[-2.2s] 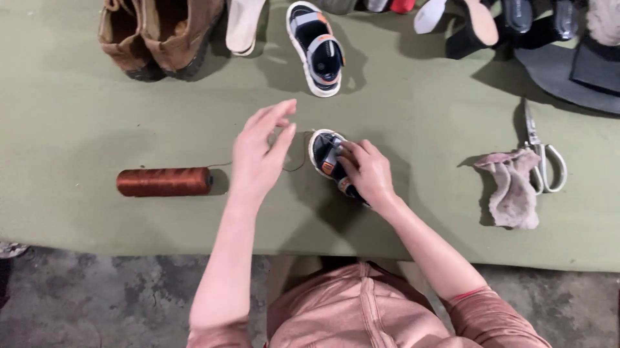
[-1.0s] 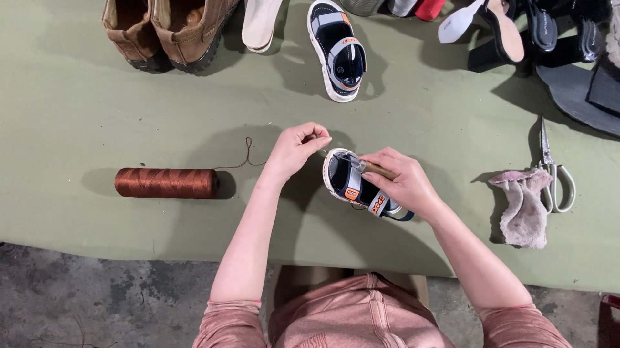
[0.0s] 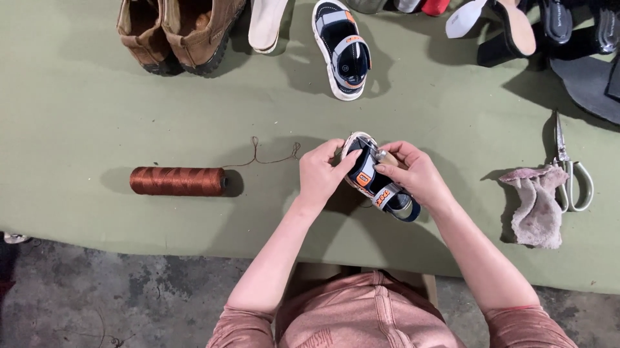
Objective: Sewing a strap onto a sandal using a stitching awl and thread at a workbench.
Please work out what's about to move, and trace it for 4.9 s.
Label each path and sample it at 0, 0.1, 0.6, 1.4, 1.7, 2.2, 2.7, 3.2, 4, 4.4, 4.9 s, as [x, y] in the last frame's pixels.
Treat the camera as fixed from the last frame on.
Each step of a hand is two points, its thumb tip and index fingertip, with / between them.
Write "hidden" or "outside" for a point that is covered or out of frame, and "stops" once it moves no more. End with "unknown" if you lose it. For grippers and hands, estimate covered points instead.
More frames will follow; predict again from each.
navy child's sandal with grey and orange straps: [379, 179] [378, 179] [377, 181] [380, 181] [379, 180] [372, 175] [371, 175] [372, 178] [363, 174] [365, 173] [366, 162]
wooden-handled stitching awl: [383, 157] [383, 156] [381, 159] [393, 163] [387, 162] [380, 158] [379, 159] [381, 161] [374, 162] [373, 163] [396, 172]
left hand: [356, 153]/[348, 147] [356, 150]/[350, 147] [354, 147]/[346, 152] [358, 146]/[349, 148] [359, 147]/[342, 143] [350, 138]/[343, 148] [348, 137]/[342, 148] [350, 137]/[342, 148] [348, 141]/[339, 148] [351, 134]/[342, 146] [339, 129]/[332, 140]
right hand: [373, 168]/[378, 149] [375, 166]/[379, 149] [383, 170]/[385, 153] [393, 172]/[389, 156] [387, 175]/[386, 155] [381, 169]/[378, 151] [381, 170]/[378, 152] [380, 172]/[379, 151] [373, 176]/[375, 153] [372, 178]/[374, 154] [396, 183]/[392, 161]

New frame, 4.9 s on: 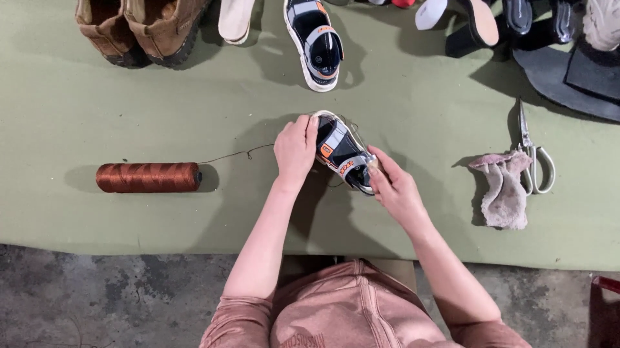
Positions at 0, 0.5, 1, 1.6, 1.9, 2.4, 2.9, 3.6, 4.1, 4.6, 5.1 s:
navy child's sandal with grey and orange straps: [343, 153] [343, 163] [338, 163] [341, 163] [341, 163] [341, 163] [341, 163] [341, 163] [341, 163] [349, 168] [349, 182]
wooden-handled stitching awl: [372, 161] [366, 158] [351, 146] [354, 143] [353, 147] [350, 148] [348, 141] [402, 100] [379, 154] stops
strand of brown thread: [260, 147] [258, 156] [256, 156] [319, 118] [323, 117] [332, 125] [315, 122] [341, 122] [322, 120] [319, 130] [286, 137]
left hand: [315, 120]/[309, 132] [319, 141]/[308, 150] [324, 139]/[311, 123] [315, 127]/[316, 129] [319, 127]/[321, 128] [325, 126]/[327, 128] [320, 105]/[324, 99] [312, 122]/[318, 120] [296, 136]/[297, 121] [293, 120]/[291, 122] [219, 85]/[218, 91]
right hand: [372, 172]/[368, 151] [368, 170]/[365, 148] [354, 156]/[351, 135] [356, 154]/[358, 135] [356, 160]/[355, 142] [353, 158]/[358, 144] [350, 154]/[349, 137] [404, 112]/[401, 93] [348, 127]/[342, 114] [351, 133]/[349, 139] [347, 154]/[347, 164]

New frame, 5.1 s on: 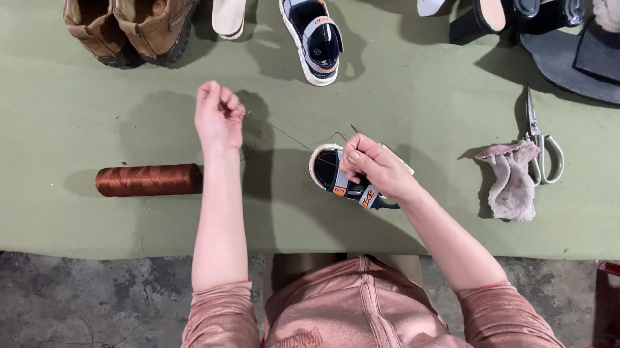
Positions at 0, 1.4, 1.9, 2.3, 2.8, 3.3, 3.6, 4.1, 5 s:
navy child's sandal with grey and orange straps: [354, 179] [355, 176] [355, 177] [356, 181] [356, 185] [355, 179] [357, 172] [361, 174] [338, 177]
strand of brown thread: [287, 134] [271, 110] [271, 125] [274, 140] [274, 141] [255, 133] [286, 120] [277, 127] [277, 127]
left hand: [215, 83]/[215, 89] [323, 166]/[314, 157] [306, 154]/[305, 161] [306, 163]/[309, 172] [303, 156]/[308, 163] [297, 135]/[296, 134] [300, 146]/[291, 130] [326, 152]/[323, 144] [303, 152]/[303, 143]
right hand: [351, 151]/[351, 161] [329, 109]/[330, 114] [342, 112]/[342, 116] [355, 115]/[355, 121] [366, 126]/[366, 133] [368, 152]/[368, 157] [342, 212]/[344, 210] [388, 162]/[387, 150] [388, 168]/[390, 150]

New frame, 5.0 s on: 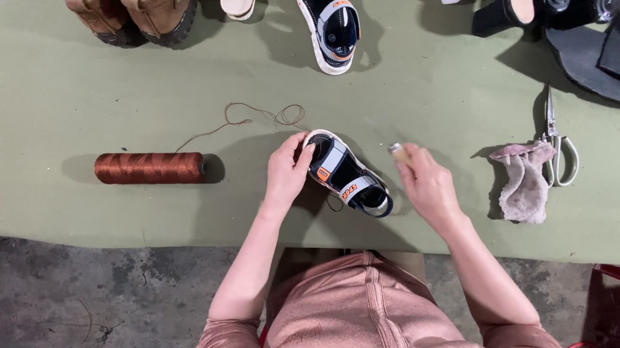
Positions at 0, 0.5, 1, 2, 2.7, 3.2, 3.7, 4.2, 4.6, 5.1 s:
navy child's sandal with grey and orange straps: [348, 173] [346, 171] [344, 172] [336, 165] [333, 159] [334, 161] [338, 165] stops
wooden-handled stitching awl: [396, 150] [356, 156] [353, 157] [341, 157] [337, 150] [345, 154] stops
strand of brown thread: [284, 116] [284, 116] [284, 116] [284, 116] [284, 116] [284, 116] [284, 116] [284, 116] [284, 116] [266, 111]
left hand: [311, 145]/[311, 136] [315, 144]/[312, 142] [316, 143]/[311, 142] [318, 145]/[315, 138] [314, 141]/[312, 133] [312, 145]/[313, 139] [315, 146]/[313, 137] [316, 146]/[313, 138] [316, 145]/[313, 135] [297, 137]/[298, 134]
right hand: [397, 164]/[401, 146] [361, 165]/[357, 150] [358, 165]/[352, 150] [345, 166]/[344, 146] [341, 162]/[338, 143] [349, 162]/[344, 145] [345, 157]/[341, 140] [350, 156]/[343, 145] [347, 157]/[342, 143] [352, 156]/[343, 145]

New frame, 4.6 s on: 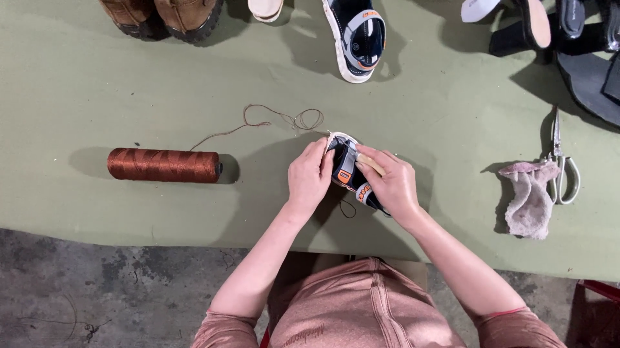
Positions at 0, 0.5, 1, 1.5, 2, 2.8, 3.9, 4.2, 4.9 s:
navy child's sandal with grey and orange straps: [356, 172] [359, 176] [360, 177] [362, 175] [372, 172] [374, 174] [372, 168] [368, 170] [355, 172]
wooden-handled stitching awl: [360, 158] [362, 158] [362, 155] [370, 154] [382, 150] [395, 156] [397, 174] [398, 181] [383, 172]
strand of brown thread: [297, 119] [283, 115] [274, 113] [288, 123] [288, 122] [292, 117] [291, 119] [292, 129] [269, 138]
left hand: [333, 152]/[329, 142] [315, 143]/[316, 140] [325, 141]/[329, 141] [322, 153]/[331, 138] [346, 140]/[344, 135] [351, 137]/[349, 133] [357, 136]/[346, 146] [341, 141]/[332, 151] [334, 143]/[334, 138]
right hand: [362, 165]/[359, 151] [369, 165]/[360, 154] [370, 168]/[362, 158] [371, 166]/[373, 145] [372, 161]/[376, 151] [379, 174]/[375, 157] [384, 183]/[383, 149] [382, 193]/[384, 157] [375, 179]/[371, 154]

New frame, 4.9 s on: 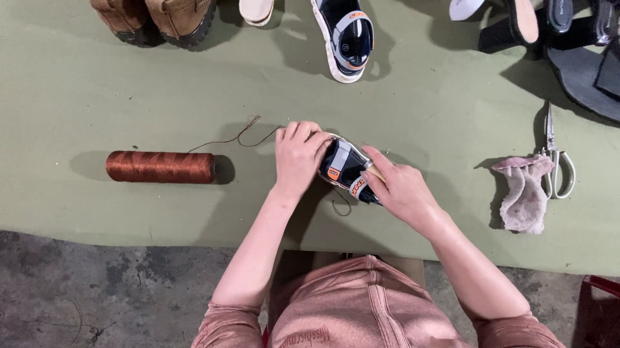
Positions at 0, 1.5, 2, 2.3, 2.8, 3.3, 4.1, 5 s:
navy child's sandal with grey and orange straps: [349, 170] [353, 172] [353, 172] [353, 172] [356, 172] [360, 173] [358, 170] [383, 183]
wooden-handled stitching awl: [370, 167] [414, 130] stops
strand of brown thread: [263, 138] [324, 128] [324, 125] [336, 125] [356, 142] [304, 127] [298, 126] [307, 134]
left hand: [327, 142]/[327, 137] [322, 130]/[320, 124] [323, 127]/[319, 125] [320, 123]/[327, 115] [313, 133]/[301, 138] [258, 73]/[257, 100] [273, 103]/[260, 100] [360, 174]/[348, 151]
right hand: [369, 177]/[364, 152] [332, 127]/[332, 123] [329, 128]/[328, 127] [349, 116]/[345, 121] [434, 107]/[430, 121] [433, 143]/[431, 155] [424, 144]/[420, 150] [403, 122]/[386, 127]

